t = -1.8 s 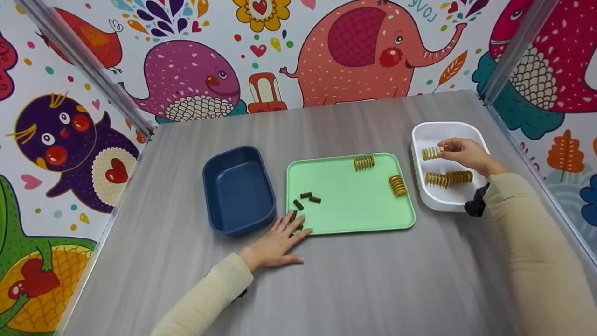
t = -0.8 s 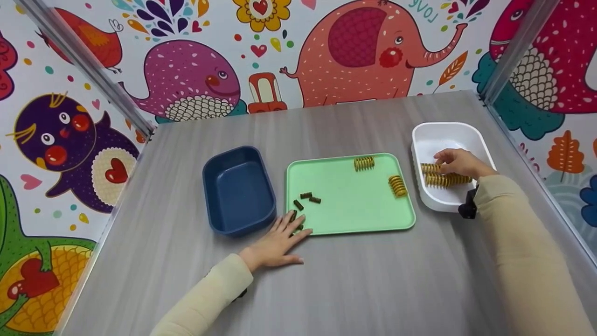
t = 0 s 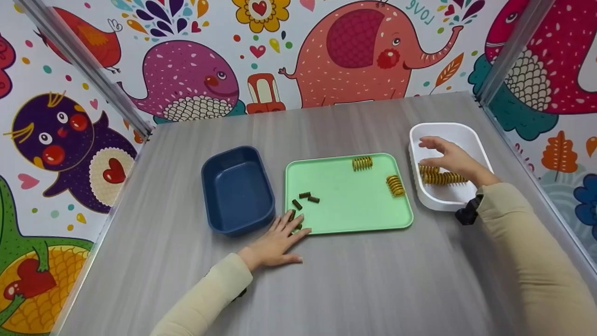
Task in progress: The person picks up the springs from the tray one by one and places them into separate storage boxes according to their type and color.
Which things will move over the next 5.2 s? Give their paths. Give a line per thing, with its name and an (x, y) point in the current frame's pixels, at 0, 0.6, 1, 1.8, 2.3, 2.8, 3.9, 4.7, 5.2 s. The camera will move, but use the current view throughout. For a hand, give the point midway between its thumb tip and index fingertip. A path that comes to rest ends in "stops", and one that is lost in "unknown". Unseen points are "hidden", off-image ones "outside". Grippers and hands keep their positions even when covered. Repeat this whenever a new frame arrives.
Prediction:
large yellow coil spring: (362, 162) (362, 162) (362, 162) (362, 164) (360, 170) (356, 178) (357, 192) (358, 185) (359, 179)
right hand: (419, 156) (387, 150) (369, 157) (360, 167) (357, 171) (351, 181) (351, 203) (351, 193) (353, 185)

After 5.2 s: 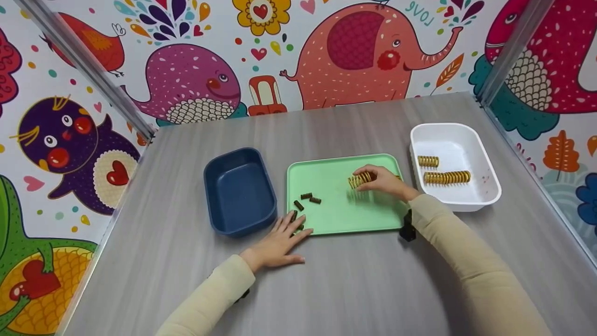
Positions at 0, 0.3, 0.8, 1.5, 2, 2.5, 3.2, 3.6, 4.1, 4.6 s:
large yellow coil spring: (360, 179) (362, 171) (379, 155) (417, 134) (441, 134) (437, 154) (431, 168) stops
right hand: (354, 186) (357, 177) (374, 161) (411, 140) (435, 139) (433, 161) (428, 173) (431, 173) (432, 169) (420, 163)

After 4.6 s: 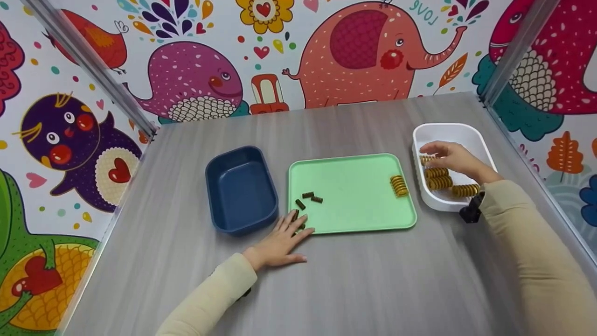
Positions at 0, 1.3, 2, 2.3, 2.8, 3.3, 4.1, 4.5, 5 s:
large yellow coil spring: (399, 185) (398, 186) (399, 185) (396, 186) (389, 188) (381, 190) (375, 193) (374, 191) (372, 182)
right hand: (422, 163) (396, 189) (398, 192) (395, 192) (386, 194) (377, 196) (370, 198) (370, 198) (368, 188)

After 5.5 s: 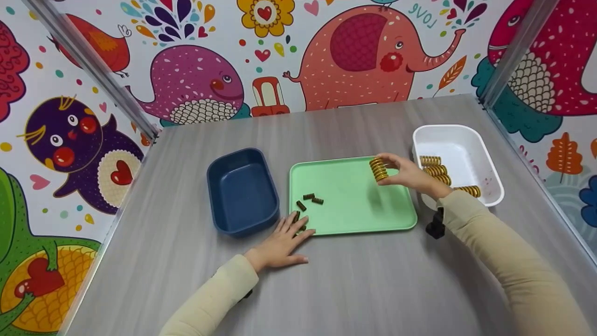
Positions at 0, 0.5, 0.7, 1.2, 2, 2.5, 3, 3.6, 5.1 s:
large yellow coil spring: (379, 169) (395, 149) (405, 142) (430, 133) (448, 146) (451, 155) (452, 160) (452, 165) (463, 169)
right hand: (375, 175) (391, 155) (400, 147) (426, 137) (443, 151) (447, 161) unknown

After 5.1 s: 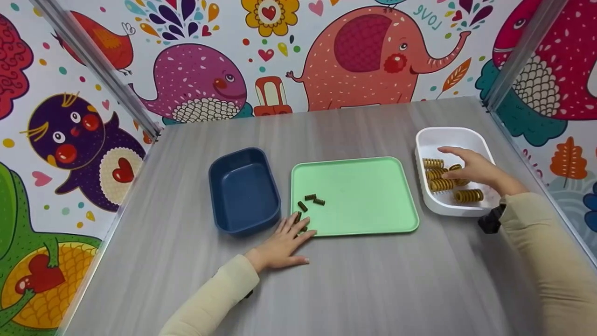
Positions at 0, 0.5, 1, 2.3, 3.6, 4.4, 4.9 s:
right hand: (439, 167) (417, 176) (384, 215) (381, 225) (394, 242) stops

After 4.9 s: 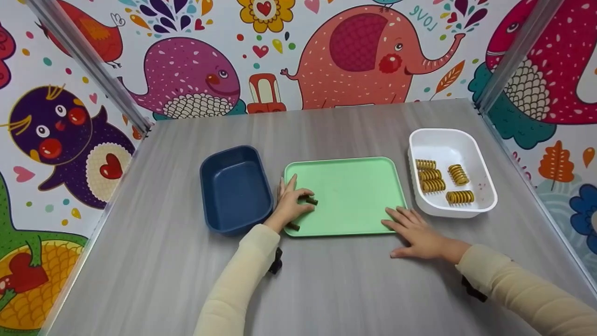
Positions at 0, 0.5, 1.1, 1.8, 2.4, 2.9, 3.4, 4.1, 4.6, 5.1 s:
small brown spring: (312, 201) (311, 202) (311, 202) (312, 193) (308, 182) (284, 164) (254, 164) (241, 179) (240, 193) (242, 197)
left hand: (315, 206) (315, 207) (314, 209) (314, 200) (311, 188) (287, 171) (256, 170) (243, 186) (242, 201) (243, 205)

